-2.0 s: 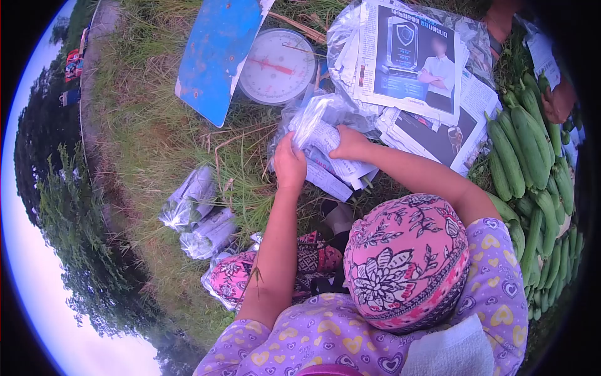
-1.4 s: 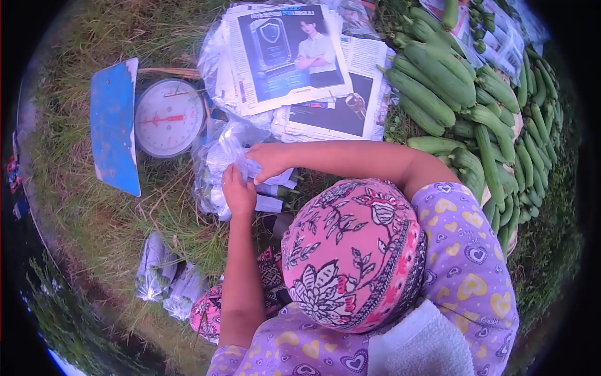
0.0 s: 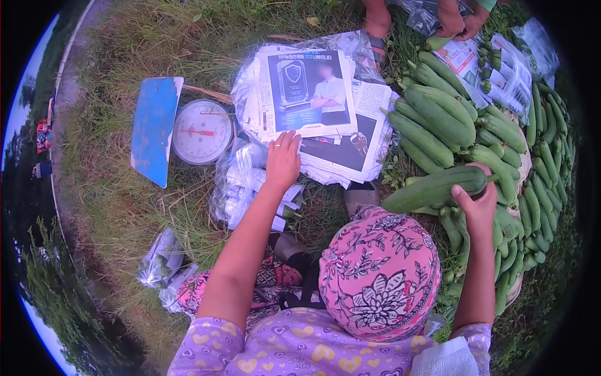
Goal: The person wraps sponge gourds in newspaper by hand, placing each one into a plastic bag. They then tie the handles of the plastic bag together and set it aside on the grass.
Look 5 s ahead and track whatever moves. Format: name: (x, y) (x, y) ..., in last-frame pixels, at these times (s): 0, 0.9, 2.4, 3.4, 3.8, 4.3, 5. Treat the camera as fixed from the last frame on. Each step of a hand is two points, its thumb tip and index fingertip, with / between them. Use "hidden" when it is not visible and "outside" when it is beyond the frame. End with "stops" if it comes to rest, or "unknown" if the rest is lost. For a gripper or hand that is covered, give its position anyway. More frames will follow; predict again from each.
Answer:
green sponge gourd: (437, 188) (308, 105) (286, 131) (279, 175) (265, 159) (278, 160) (288, 166)
newspaper sheet with shield advert: (308, 92) (305, 85) (289, 130) (281, 175) (266, 160) (278, 161) (289, 167)
green sponge gourd: hidden hidden hidden hidden hidden (409, 238) (401, 216)
left hand: (297, 156)/(297, 135) (285, 129)/(285, 127) (273, 111)/(277, 108) (244, 168)/(234, 155) (256, 173)/(251, 162) (271, 184)/(254, 168) (276, 193)/(261, 171)
right hand: (454, 187)/(466, 167) (334, 120)/(341, 117) (288, 123)/(290, 114) (293, 186)/(289, 165) (268, 168)/(267, 150) (297, 170)/(291, 159) (397, 231)/(413, 215)

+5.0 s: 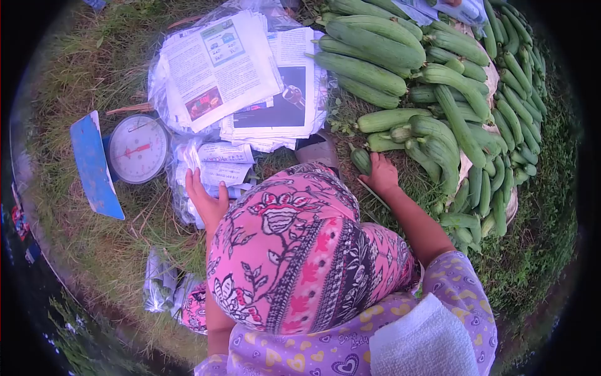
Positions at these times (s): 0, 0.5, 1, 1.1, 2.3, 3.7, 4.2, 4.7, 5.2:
green sponge gourd: (362, 162) (273, 57) (227, 81) (227, 81) (227, 81) (187, 115) (146, 156) (163, 221) (242, 208)
newspaper sheet with green graphic: (224, 73) (224, 73) (224, 73) (224, 73) (219, 67) (187, 112) (147, 151) (164, 219) (240, 210)
left hand: (219, 183)/(196, 168) (211, 141)/(192, 125) (217, 122)/(210, 106) (220, 123)/(213, 106) (222, 115)/(220, 108) (186, 107)/(189, 103) (132, 151)/(140, 146) (143, 231)/(139, 218) (197, 217)/(190, 213)
right hand: (364, 178)/(376, 156) (307, 42)/(307, 32) (249, 77)/(252, 83) (245, 90)/(250, 91) (246, 96)/(251, 92) (200, 118)/(195, 100) (171, 164)/(164, 138) (179, 247)/(169, 214) (260, 227)/(256, 204)

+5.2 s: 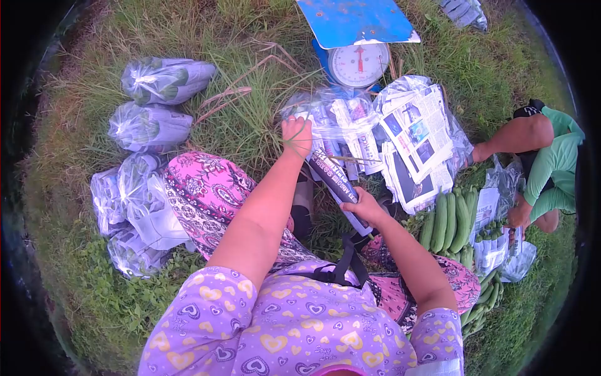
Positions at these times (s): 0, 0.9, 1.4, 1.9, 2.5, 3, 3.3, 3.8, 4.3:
green sponge gourd: (333, 179) (320, 137) (333, 171) hidden hidden hidden hidden hidden hidden
newspaper sheet with green graphic: (333, 179) (321, 137) (323, 170) stops
curved green sponge gourd: hidden hidden (460, 341) (416, 297) (479, 228) (416, 133) (424, 143) stops
left hand: (305, 131)/(306, 122) (314, 155)/(307, 142) (359, 134)/(349, 123) (371, 150)/(365, 132) (396, 192)/(399, 177) (393, 144)/(402, 139) (392, 137)/(397, 134) (396, 138)/(398, 134) (409, 143)/(414, 138)
right hand: (341, 207)/(349, 193) (317, 159)/(332, 147) (517, 268)/(528, 245) (406, 311)/(418, 312) (468, 253)/(482, 243) (425, 152)/(429, 140) (412, 171)/(420, 158) (414, 167)/(418, 159) (423, 162)/(422, 161)

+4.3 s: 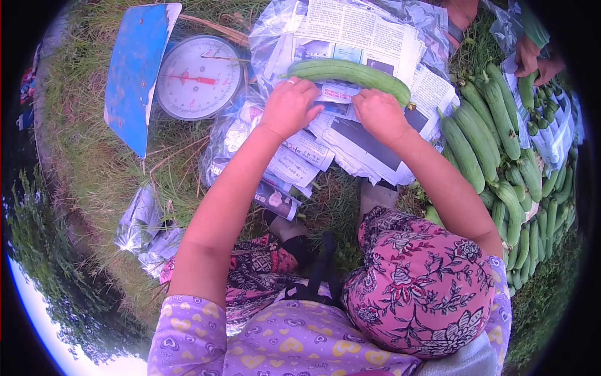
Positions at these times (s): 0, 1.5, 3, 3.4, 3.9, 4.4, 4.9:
curved green sponge gourd: (352, 72) (347, 78) (357, 103) (306, 120) (286, 123) (295, 139) (271, 159)
newspaper sheet with blue photos: (352, 52) (352, 56) (327, 80) (318, 98) (305, 108) (308, 128) (277, 154)
left hand: (317, 107)/(318, 95) (326, 83)/(327, 76) (382, 127)/(363, 82) (294, 147)/(295, 135) (287, 133)/(279, 129) (268, 172)/(241, 144) (241, 169)/(231, 159)
right hand: (362, 107)/(360, 105) (362, 104)/(362, 91) (380, 123)/(357, 64) (355, 155)/(334, 103) (328, 158)/(323, 120) (335, 182)/(316, 139) (301, 196)/(297, 158)

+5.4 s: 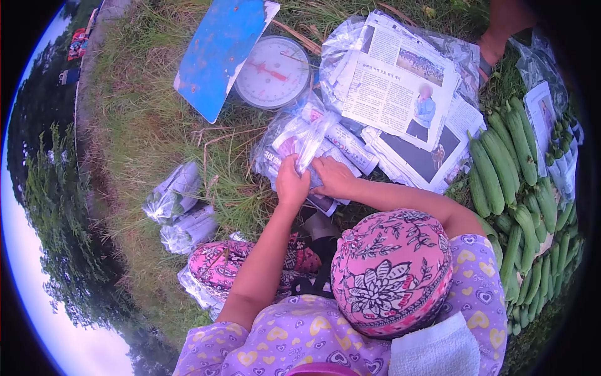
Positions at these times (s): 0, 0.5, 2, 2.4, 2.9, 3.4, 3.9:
thick green sponge gourd: hidden hidden (494, 294) (434, 84) (398, 96) stops
newspaper sheet with photo of person in blue: (394, 102) (394, 102) (394, 102) (394, 102) (394, 102) (398, 88) (398, 88)
left hand: (304, 170)/(295, 157) (306, 174)/(297, 159) (373, 147)/(385, 125) (366, 127)/(378, 110) (364, 124)/(372, 111) (368, 106)/(370, 104) (376, 107)/(379, 100)
right hand: (315, 192)/(314, 161) (318, 185)/(314, 163) (494, 295)/(492, 283) (440, 126)/(456, 103) (415, 119)/(413, 93) (415, 124)/(417, 119) (419, 116)/(419, 116)

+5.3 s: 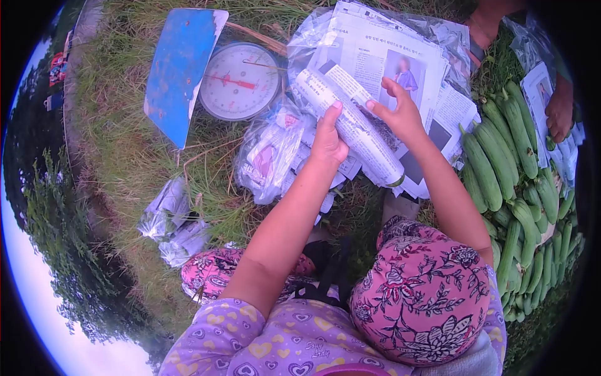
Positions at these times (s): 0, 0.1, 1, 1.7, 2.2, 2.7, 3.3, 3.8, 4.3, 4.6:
clear plastic bag: (270, 152) (270, 152) (273, 153) (279, 152) (283, 148) (286, 157) stops
thick green sponge gourd: (349, 129) (348, 132) (305, 163) (302, 147) (334, 157) hidden hidden hidden hidden hidden
newspaper sheet with photo of person in blue: (349, 125) (348, 129) (306, 161) (301, 146) (332, 156) (346, 168) stops
curved green sponge gourd: (491, 257) (491, 257) (491, 257) (491, 257) (491, 257) (494, 257) (459, 280) (470, 286) stops
slender green sponge gourd: hidden hidden hidden hidden hidden hidden (481, 247) (484, 247) (459, 271) (468, 270)
left hand: (338, 103)/(345, 97) (337, 109)/(342, 101) (290, 170)/(283, 148) (303, 165)/(297, 140) (302, 162)/(294, 139) (334, 172)/(330, 142) (342, 182)/(348, 157) (338, 182)/(343, 159) stops
right hand: (367, 108)/(384, 79) (360, 128)/(368, 102) (310, 182)/(311, 153) (314, 169)/(314, 146) (333, 169)/(336, 140) (485, 263)/(499, 244) (438, 269)/(443, 254) (477, 236)/(463, 237) (454, 297)/(442, 284) (450, 295)/(442, 273)

